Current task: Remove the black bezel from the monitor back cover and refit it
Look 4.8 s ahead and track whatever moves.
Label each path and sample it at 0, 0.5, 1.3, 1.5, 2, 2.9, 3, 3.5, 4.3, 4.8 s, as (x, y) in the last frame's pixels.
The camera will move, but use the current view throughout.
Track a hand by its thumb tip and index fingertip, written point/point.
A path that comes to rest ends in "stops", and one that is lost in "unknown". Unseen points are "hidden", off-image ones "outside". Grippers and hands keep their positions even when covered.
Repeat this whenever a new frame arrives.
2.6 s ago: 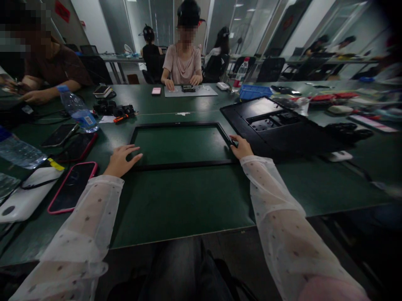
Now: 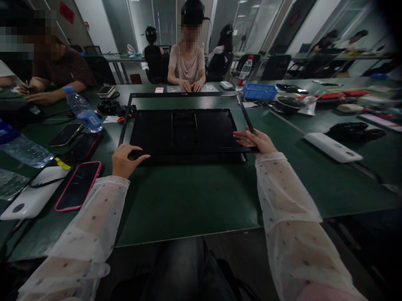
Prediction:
black monitor bezel frame: (187, 123) (186, 127) (184, 135) (185, 135) (182, 138) stops
black monitor back cover: (184, 135) (184, 135) (184, 135) (184, 135) (182, 139) (179, 139) stops
left hand: (148, 154)/(140, 151) (151, 161)/(145, 158) (131, 151)/(129, 148) (130, 149)/(128, 148) (129, 151)/(125, 149) (127, 148)/(122, 149) (127, 148)/(122, 148) (127, 149)/(122, 147) (127, 150)/(124, 145) (125, 147)/(123, 141)
right hand: (245, 130)/(241, 129) (240, 142)/(245, 129) (236, 145)/(238, 135) stops

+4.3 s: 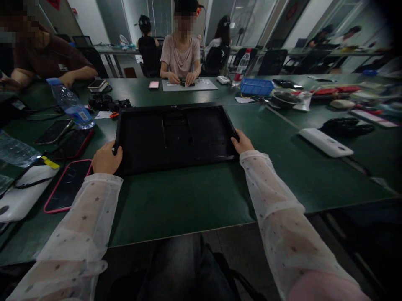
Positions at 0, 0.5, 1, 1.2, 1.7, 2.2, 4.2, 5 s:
black monitor bezel frame: (175, 137) (175, 134) (175, 137) (175, 137) (181, 131) hidden (195, 107) (195, 106)
black monitor back cover: (175, 138) (175, 137) (175, 138) (175, 138) (181, 132) hidden (283, 122) (283, 122)
left hand: (121, 148)/(118, 142) (119, 144)/(116, 138) (120, 146)/(117, 141) (121, 146)/(118, 142) (115, 143)/(115, 142) (116, 142)/(119, 144) (186, 170)/(186, 164) (190, 167)/(187, 166)

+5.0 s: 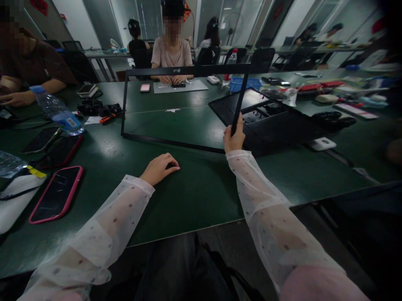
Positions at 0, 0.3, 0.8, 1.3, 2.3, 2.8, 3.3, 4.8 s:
black monitor bezel frame: (182, 108) (183, 108) (182, 108) (182, 108) (183, 109) (183, 109) (166, 138) (170, 134)
left hand: (179, 168)/(177, 167) (179, 168)/(176, 167) (172, 161)/(171, 162) (171, 173)/(175, 166) unknown
right hand: (229, 125)/(239, 111) (229, 125)/(239, 110) (229, 126)/(241, 112) (228, 126)/(240, 110) (230, 126)/(240, 113) (230, 126)/(241, 112) (216, 136)/(216, 127) (285, 143)/(318, 143)

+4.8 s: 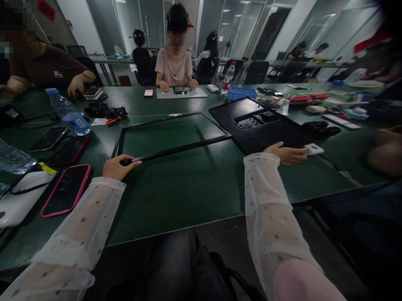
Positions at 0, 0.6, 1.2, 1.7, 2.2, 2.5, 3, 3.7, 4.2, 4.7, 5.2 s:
black monitor bezel frame: (174, 136) (175, 121) (176, 119) (166, 126) (171, 133) (171, 134) (171, 135) (172, 136) (172, 137) (165, 139) (167, 140)
black monitor back cover: (259, 125) (249, 124) (185, 128) (172, 135) (172, 135) (172, 135) (172, 136) (172, 136) (172, 138) (165, 140) (167, 141)
left hand: (138, 162)/(132, 160) (132, 155)/(126, 154) (134, 156)/(127, 153) (136, 157)/(130, 155) (138, 155)/(135, 157) (123, 150)/(118, 143) (122, 150)/(118, 147) (121, 151)/(119, 148) (122, 151)/(120, 147) (117, 152)/(110, 150) (115, 150)/(113, 150)
right hand: (279, 148)/(308, 149) (259, 148)/(280, 142) (224, 141)/(225, 132) (233, 126)/(224, 131) (219, 139)/(220, 130) (219, 140)/(221, 131) (219, 139)/(220, 130) (224, 140)/(223, 131) (222, 142)/(222, 132) (216, 141)/(217, 132) (215, 141)/(218, 131)

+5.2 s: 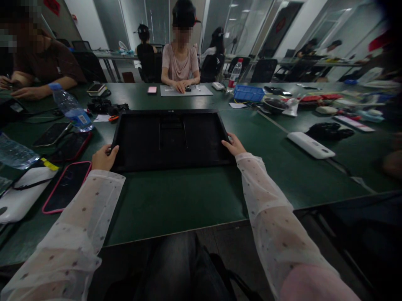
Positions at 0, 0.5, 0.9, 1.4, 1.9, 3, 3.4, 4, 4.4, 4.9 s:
black monitor bezel frame: (171, 139) (173, 137) (194, 128) (233, 124) (248, 124) (182, 137) (177, 141) (178, 139) (177, 140) (186, 133)
black monitor back cover: (171, 140) (173, 138) (194, 129) (233, 124) (248, 124) (182, 138) (177, 141) (178, 141) (177, 141) (186, 134)
left hand: (118, 148)/(115, 148) (116, 147)/(116, 147) (117, 149)/(120, 149) (118, 148)/(120, 148) (118, 149)/(120, 149) (116, 143)/(119, 142) (119, 145)/(122, 144) (126, 147)/(124, 145) (126, 147)/(124, 144) (129, 148)/(128, 147)
right hand: (220, 141)/(223, 131) (220, 139)/(225, 128) (235, 138)/(242, 128) (261, 144)/(277, 139) (254, 140)/(274, 133) (228, 142)/(230, 129) (227, 141)/(229, 130) (228, 140)/(231, 127) (224, 141)/(230, 127) (230, 139)/(236, 129)

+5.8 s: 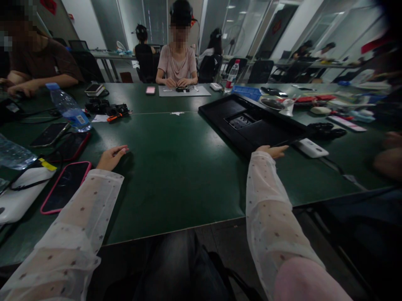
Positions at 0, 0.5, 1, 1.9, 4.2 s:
black monitor bezel frame: (252, 124) (265, 97) (197, 107) (172, 150) (177, 110)
left hand: (128, 148)/(128, 148) (126, 148)/(124, 145) (102, 137)/(99, 134) unknown
right hand: (268, 147)/(288, 147) (269, 130)/(291, 118) (245, 126)/(261, 111) (219, 145)/(216, 137) unknown

